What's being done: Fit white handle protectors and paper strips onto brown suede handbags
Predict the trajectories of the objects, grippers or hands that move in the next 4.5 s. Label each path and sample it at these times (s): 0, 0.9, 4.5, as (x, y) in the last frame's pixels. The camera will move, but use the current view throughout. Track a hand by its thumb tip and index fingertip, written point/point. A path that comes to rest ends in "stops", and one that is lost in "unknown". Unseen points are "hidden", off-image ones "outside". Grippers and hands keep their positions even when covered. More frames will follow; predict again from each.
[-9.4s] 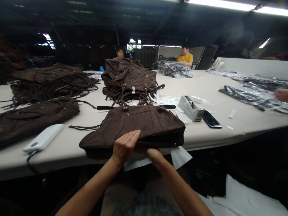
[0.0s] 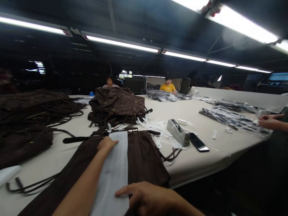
wide white paper strip: (113, 174) (121, 160) (129, 166)
left hand: (117, 141)/(109, 142) (115, 139)/(113, 141) (122, 142)/(121, 142)
right hand: (135, 209)/outside (126, 131)/(126, 137) unknown

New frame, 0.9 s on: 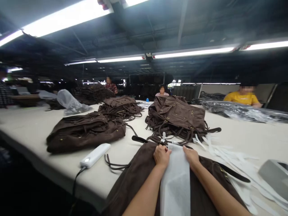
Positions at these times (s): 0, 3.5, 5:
wide white paper strip: (176, 183) (188, 200) (191, 204)
left hand: (171, 152)/(168, 153) (180, 161)/(178, 159) (179, 161)/(178, 161)

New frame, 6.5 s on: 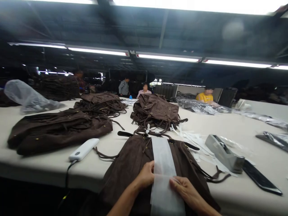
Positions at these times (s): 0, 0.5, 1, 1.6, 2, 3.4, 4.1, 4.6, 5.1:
brown suede handbag: (155, 177) (155, 177) (155, 177) (155, 177) (155, 177) (160, 163) (149, 158) stops
wide white paper strip: (164, 171) (164, 171) (165, 172) (163, 178) (157, 178) (163, 165) (159, 158) stops
left hand: (166, 180)/(165, 171) (162, 163)/(159, 158) (161, 166)/(158, 165) (164, 178)/(161, 170) (159, 174)/(156, 175) (147, 176)/(151, 185) (166, 147)/(166, 148) (159, 153)/(150, 146) (153, 150)/(151, 151)

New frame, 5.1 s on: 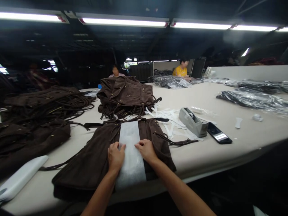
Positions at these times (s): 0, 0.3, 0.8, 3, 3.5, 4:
wide white paper strip: (130, 154) (130, 154) (130, 152) hidden hidden (131, 144)
piece of clear tape: hidden hidden hidden (200, 115) (204, 117) (208, 131)
right hand: (136, 145)/(137, 149) (140, 140)/(138, 142) (142, 148)/(139, 149) (202, 116)/(203, 120) (207, 118)/(208, 123) (208, 130)/(210, 136)

